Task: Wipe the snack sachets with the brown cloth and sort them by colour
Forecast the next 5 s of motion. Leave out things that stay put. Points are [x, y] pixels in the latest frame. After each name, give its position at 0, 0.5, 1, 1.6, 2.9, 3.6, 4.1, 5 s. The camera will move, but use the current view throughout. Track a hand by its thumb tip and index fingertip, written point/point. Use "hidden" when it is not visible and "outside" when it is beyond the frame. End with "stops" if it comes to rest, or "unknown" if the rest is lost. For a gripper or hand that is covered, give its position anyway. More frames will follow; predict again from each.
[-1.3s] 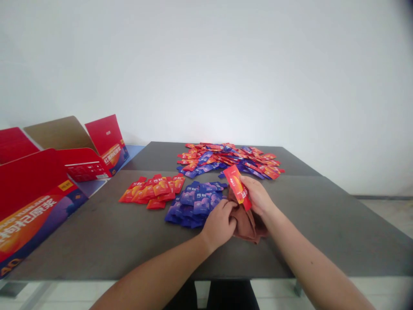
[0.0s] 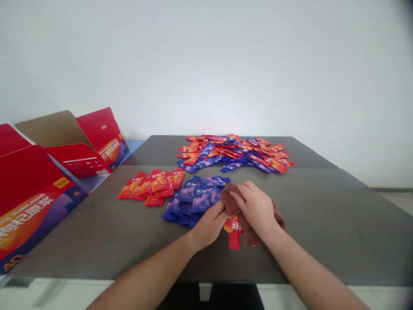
brown cloth: [248, 215] [249, 226] [245, 213] [246, 211] [247, 210] [249, 210] [249, 209] [250, 219]
red snack sachet: [234, 229] [217, 192] [152, 175] [138, 183] hidden hidden hidden hidden
blue snack sachet: hidden hidden [195, 168] [195, 168] [195, 168] [197, 165] [200, 165] [243, 192]
left hand: [233, 208]/[240, 211] [212, 189]/[215, 195] [143, 171]/[146, 176] [134, 184]/[136, 180] [197, 172]/[196, 163] [200, 170]/[200, 165] [196, 161]/[194, 161] [223, 199]/[226, 194]
right hand: [234, 192]/[233, 194] [234, 217]/[227, 211] [242, 191]/[237, 184] [242, 191]/[237, 185] [243, 189]/[239, 183] [244, 189]/[240, 182] [244, 187]/[240, 181] [243, 183]/[241, 185]

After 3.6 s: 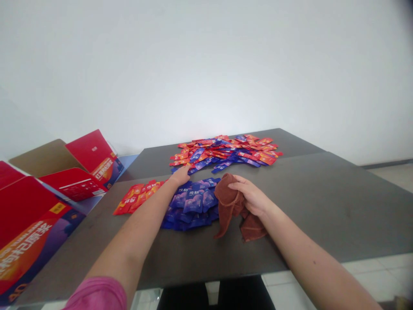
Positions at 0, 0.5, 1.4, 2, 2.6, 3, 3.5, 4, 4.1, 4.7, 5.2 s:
brown cloth: [235, 206] [235, 204] [237, 214] [241, 210] [238, 217] [246, 196] [244, 202] [241, 198] stops
blue snack sachet: [187, 171] [188, 170] [217, 189] [211, 210] [218, 193] [213, 196] [215, 197] [209, 198] stops
left hand: [193, 175]/[193, 170] [187, 167]/[186, 167] [209, 199]/[213, 194] [219, 211]/[224, 209] [205, 208]/[209, 194] [211, 207]/[212, 221] [205, 205]/[203, 220] [203, 209]/[206, 195] [213, 217]/[221, 204] [192, 175]/[193, 167] [192, 170]/[189, 166]
right hand: [228, 187]/[224, 181] [228, 184]/[224, 179] [227, 181]/[226, 183] [221, 190]/[220, 191] [229, 181]/[225, 184] [254, 170]/[251, 167] [239, 171]/[238, 175] [244, 169]/[241, 172] [245, 169]/[241, 172] [242, 169]/[239, 173] [241, 169]/[238, 173]

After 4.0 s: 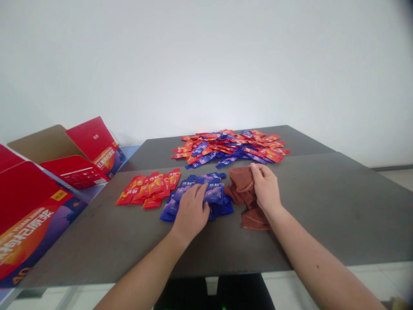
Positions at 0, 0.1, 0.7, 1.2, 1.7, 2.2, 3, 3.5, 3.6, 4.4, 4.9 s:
brown cloth: [247, 195] [247, 195] [250, 196] [251, 195] [252, 195] [252, 192] [259, 206] [254, 210] [254, 193] [257, 201] [248, 208]
red snack sachet: hidden [182, 155] [182, 155] [182, 154] [183, 152] [213, 181] [234, 192] [231, 195] [227, 191] [230, 183] [154, 184]
left hand: [207, 203]/[211, 190] [217, 212]/[225, 200] [196, 169]/[197, 160] [195, 164]/[193, 159] [192, 163]/[189, 162] [203, 189]/[206, 181] [222, 214]/[231, 213] [223, 208]/[225, 216] [222, 205]/[225, 210] [230, 208]/[235, 213] [152, 199]/[156, 199]
right hand: [253, 165]/[248, 168] [253, 165]/[249, 168] [250, 165]/[246, 169] [250, 165]/[245, 169] [250, 164]/[245, 169] [260, 169]/[256, 168] [231, 180]/[227, 189] [247, 168]/[235, 174] [270, 164]/[257, 161] [226, 202]/[221, 202] [238, 177]/[235, 179]

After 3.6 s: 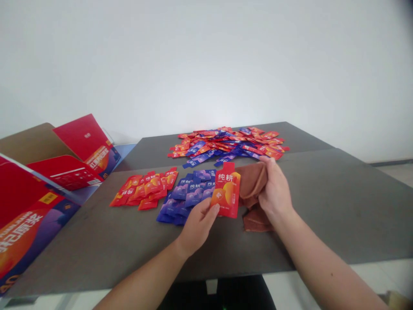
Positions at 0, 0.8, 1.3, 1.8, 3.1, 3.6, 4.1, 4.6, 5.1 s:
brown cloth: [254, 193] [259, 203] [248, 209] [252, 209] [241, 208] stops
red snack sachet: [226, 191] [229, 182] [149, 184] [132, 190] [129, 192] stops
red snack sachet: hidden hidden hidden hidden hidden hidden hidden [223, 148] [218, 164]
red snack sachet: hidden hidden hidden hidden hidden hidden hidden [214, 147] [205, 164]
left hand: [221, 205]/[224, 211] [229, 208]/[235, 213] [146, 201]/[152, 200] [128, 199]/[125, 208] [244, 233]/[255, 228] [244, 233]/[255, 226] [244, 232]/[255, 227] [246, 232]/[257, 220] [206, 182]/[207, 168]
right hand: [270, 161]/[257, 159] [225, 203]/[220, 202] [237, 176]/[234, 178] [231, 179]/[229, 182] [240, 164]/[239, 163] [225, 154]/[226, 145] [227, 149]/[227, 148] [228, 153]/[223, 156] [225, 178]/[218, 172]

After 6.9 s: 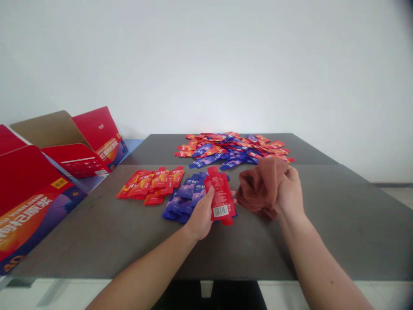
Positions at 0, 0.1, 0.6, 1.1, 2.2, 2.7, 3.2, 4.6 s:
brown cloth: hidden [253, 187] [253, 198] [250, 198] [234, 199] [256, 194] [251, 196] [241, 197]
red snack sachet: [219, 195] [217, 194] [224, 192] [227, 198] [198, 183] [149, 180] [100, 216] [226, 186]
red snack sachet: [228, 209] [227, 207] [235, 204] [242, 201] [209, 179] [176, 191] [126, 214] [126, 214]
left hand: [215, 186]/[228, 188] [213, 186]/[225, 187] [236, 205]/[234, 186] [237, 210]/[233, 191] [217, 186]/[215, 182] [166, 182]/[159, 175] [107, 205]/[103, 204] [228, 198]/[224, 178]

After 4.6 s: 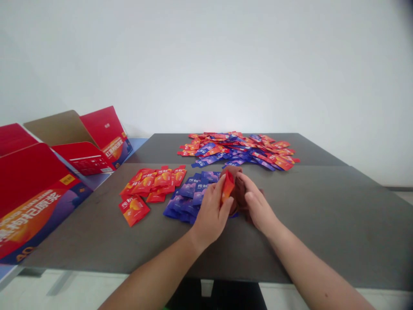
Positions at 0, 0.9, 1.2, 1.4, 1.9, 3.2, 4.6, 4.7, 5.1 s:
brown cloth: [243, 196] [247, 193] [252, 192] [246, 193] [240, 195] [269, 211] stops
red snack sachet: [228, 185] [232, 182] [221, 211] [148, 207] [145, 215] stops
left hand: [229, 197]/[226, 178] [233, 200]/[238, 202] [209, 220]/[215, 217] [145, 219]/[151, 216] [140, 216]/[139, 229] [258, 252]/[264, 242] [253, 244]/[264, 239] [252, 237]/[264, 231] [219, 186]/[230, 180]
right hand: [239, 189]/[234, 175] [230, 200]/[224, 197] [251, 175]/[248, 174] [249, 176]/[247, 175] [242, 180]/[239, 179] [219, 167]/[217, 158] unknown

